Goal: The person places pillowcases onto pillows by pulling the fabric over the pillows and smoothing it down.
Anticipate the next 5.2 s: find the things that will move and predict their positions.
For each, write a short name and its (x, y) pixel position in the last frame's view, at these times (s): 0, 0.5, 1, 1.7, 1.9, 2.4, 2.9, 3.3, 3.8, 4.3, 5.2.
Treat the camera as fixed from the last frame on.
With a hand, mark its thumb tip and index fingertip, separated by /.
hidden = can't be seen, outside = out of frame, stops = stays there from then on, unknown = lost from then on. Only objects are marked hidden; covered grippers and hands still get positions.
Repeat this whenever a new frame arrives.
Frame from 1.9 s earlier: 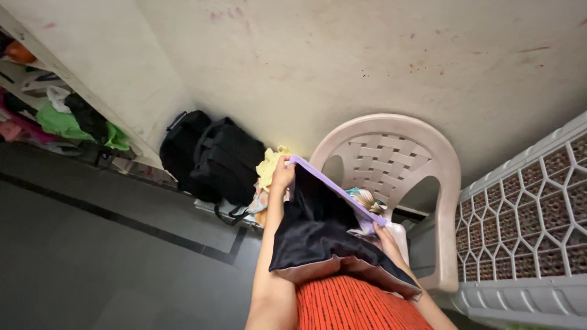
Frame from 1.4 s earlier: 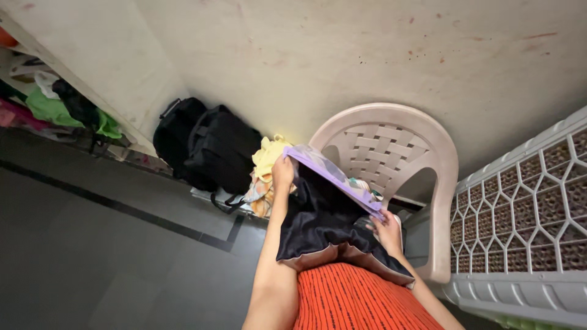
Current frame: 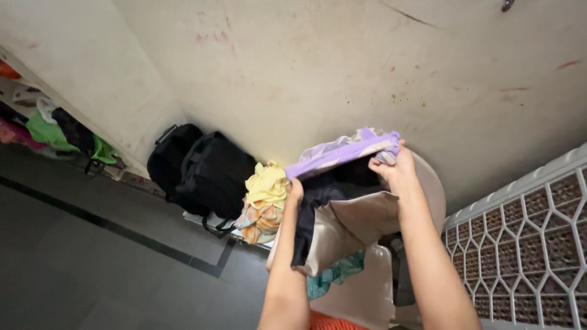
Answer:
black and beige satin pillow: (344, 211) (367, 236) (356, 189) (326, 171) (317, 175) (326, 195) (337, 199) (334, 181) (326, 184) (322, 192) (325, 190)
purple floral pillowcase: (347, 151) (353, 133) (365, 121) (345, 103) (334, 104) (319, 102) (337, 90) (397, 118) (377, 156) (353, 163) (361, 173)
left hand: (294, 174)/(288, 179) (338, 196)/(359, 209) (331, 166)/(343, 168) (283, 123)/(295, 115) (270, 124)/(285, 117) (243, 134)/(244, 136) (268, 169)/(248, 138) (281, 166)/(286, 148) (295, 150)/(297, 140) (283, 133)/(285, 123) (315, 141)/(317, 138)
right hand: (401, 138)/(389, 142) (394, 94)/(377, 99) (448, 104)/(432, 104) (385, 158)/(376, 151) (356, 161)/(373, 140) (370, 114)/(378, 98) (412, 97)/(397, 100) (433, 140)/(416, 134) (386, 179)/(375, 178) (359, 191)/(350, 197) (362, 203)/(350, 209)

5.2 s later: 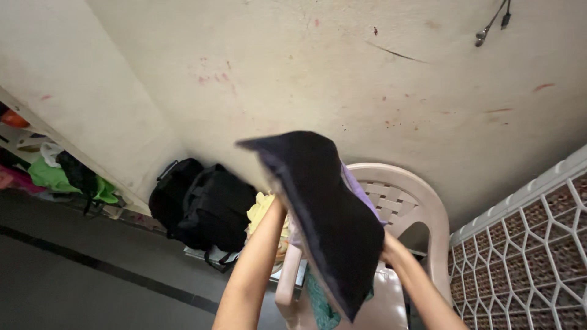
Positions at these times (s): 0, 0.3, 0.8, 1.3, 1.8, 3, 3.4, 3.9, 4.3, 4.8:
black and beige satin pillow: (326, 211) (327, 229) (338, 244) (348, 250) (367, 263) (354, 215) (355, 207) (373, 201) (361, 252) (359, 210)
purple floral pillowcase: (360, 192) (355, 194) (348, 187) (365, 189) (363, 200) (340, 264) (337, 255) (343, 253) (337, 283) (347, 258)
left hand: (312, 165)/(314, 161) (294, 180)/(298, 176) (304, 153)/(307, 151) (291, 172)/(300, 170) (316, 239)/(316, 236) (312, 192)/(323, 199) (315, 187)/(321, 194) (315, 187)/(320, 193) (300, 237)/(300, 234) (296, 208)/(296, 209)
right hand: (363, 222)/(352, 228) (372, 225)/(361, 234) (389, 224)/(376, 232) (402, 218)/(386, 224) (415, 214)/(398, 221) (422, 215)/(415, 208) (428, 200)/(426, 196) (434, 214)/(436, 204) (413, 244)/(414, 236) (423, 235)/(417, 228)

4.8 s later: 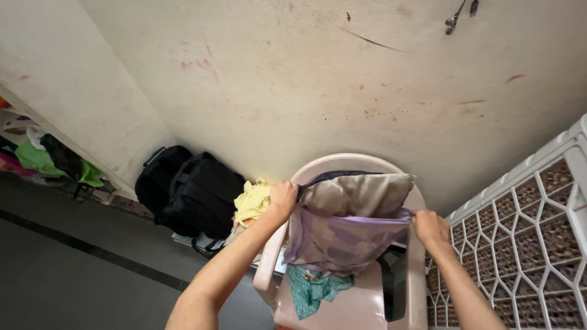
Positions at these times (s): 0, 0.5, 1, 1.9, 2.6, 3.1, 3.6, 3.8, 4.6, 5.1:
black and beige satin pillow: (353, 194) (357, 178) (363, 177) (355, 170) (358, 178) (356, 152) (355, 129) (368, 99) hidden hidden
purple floral pillowcase: (341, 241) (344, 224) (343, 212) (347, 210) (325, 213) (317, 206) (363, 185) (366, 177) (346, 192) (356, 193)
left hand: (291, 192)/(291, 194) (289, 173)/(294, 162) (289, 163)/(295, 146) (261, 159)/(270, 146) (308, 137)/(325, 119) (286, 131)/(301, 113) (317, 196)/(306, 145) (338, 178)/(333, 153) (269, 135)/(292, 128) (253, 158)/(248, 155)
right hand: (415, 218)/(410, 212) (428, 200)/(428, 179) (432, 193)/(425, 180) (434, 169)/(424, 148) (358, 211)/(367, 148) (349, 177)/(348, 163) (384, 128)/(383, 125) (399, 99)/(402, 108) (391, 153)/(375, 159) (386, 181)/(380, 160)

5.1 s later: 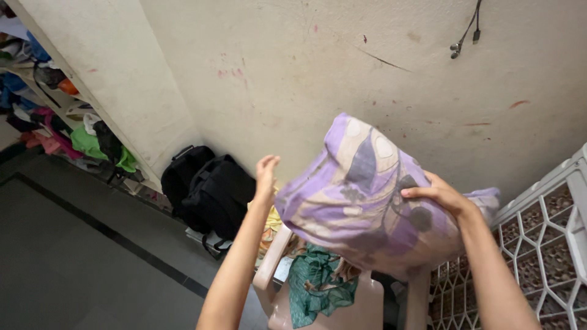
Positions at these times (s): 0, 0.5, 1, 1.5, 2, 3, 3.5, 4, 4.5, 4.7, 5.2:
purple floral pillowcase: (374, 202) (372, 212) (372, 209) (375, 220) (372, 221) (380, 215) (382, 220) (382, 222) (386, 231) (388, 232) (390, 207)
left hand: (276, 160)/(272, 157) (331, 149)/(328, 146) (325, 128)/(335, 124) (321, 154)/(331, 164) (335, 141)/(344, 145) (343, 127)/(346, 121) (345, 140)/(363, 129) (337, 184)/(340, 168) (319, 211)/(320, 205) (309, 214)/(310, 214) (305, 150)/(308, 151)
right hand: (405, 192)/(400, 173) (411, 193)/(406, 176) (410, 203)/(405, 181) (422, 214)/(413, 189) (428, 223)/(417, 196) (441, 227)/(430, 197) (443, 232)/(433, 202) (446, 235)/(436, 205) (452, 241)/(440, 209) (452, 241)/(443, 209) (451, 228)/(445, 204)

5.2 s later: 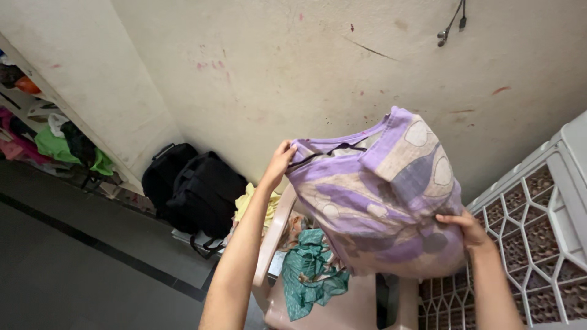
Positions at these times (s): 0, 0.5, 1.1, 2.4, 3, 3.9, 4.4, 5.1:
black and beige satin pillow: (341, 151) (338, 148) (343, 160) (331, 163) (362, 147) (300, 154) (296, 153) (320, 150)
purple floral pillowcase: (381, 202) (375, 201) (366, 196) (345, 203) (361, 201) (340, 212) (352, 205) (368, 210)
left hand: (295, 148)/(297, 148) (301, 146)/(299, 135) (309, 142)/(326, 127) (303, 155)/(311, 154) (345, 161)/(341, 154) (348, 125)/(342, 127) (348, 118)/(340, 123) (317, 128)/(312, 128)
right hand: (440, 219)/(433, 196) (436, 212)/(429, 197) (418, 228)/(418, 208) (387, 176)/(388, 164) (439, 149)/(417, 145) (425, 181)/(404, 180) (425, 138)/(429, 121) (424, 122)/(423, 126)

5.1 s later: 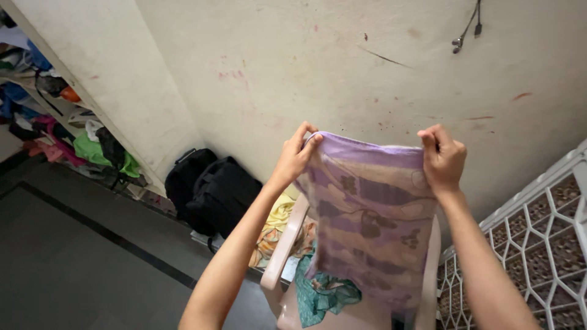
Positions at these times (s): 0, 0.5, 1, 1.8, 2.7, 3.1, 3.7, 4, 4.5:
black and beige satin pillow: (322, 157) (338, 155) (334, 177) hidden hidden hidden hidden hidden hidden
purple floral pillowcase: (369, 215) (344, 226) (374, 238) (337, 204) (265, 208) (148, 229) outside outside outside
left hand: (319, 136)/(315, 137) (308, 175)/(303, 158) (280, 184)/(286, 182) (262, 135)/(265, 133) (171, 189)/(183, 175) (18, 200)/(32, 176) outside outside unknown
right hand: (422, 129)/(422, 134) (386, 171)/(389, 164) (396, 178)/(397, 174) (393, 186)/(392, 168) (310, 132)/(304, 123) (224, 139)/(219, 135) (0, 215)/outside outside outside

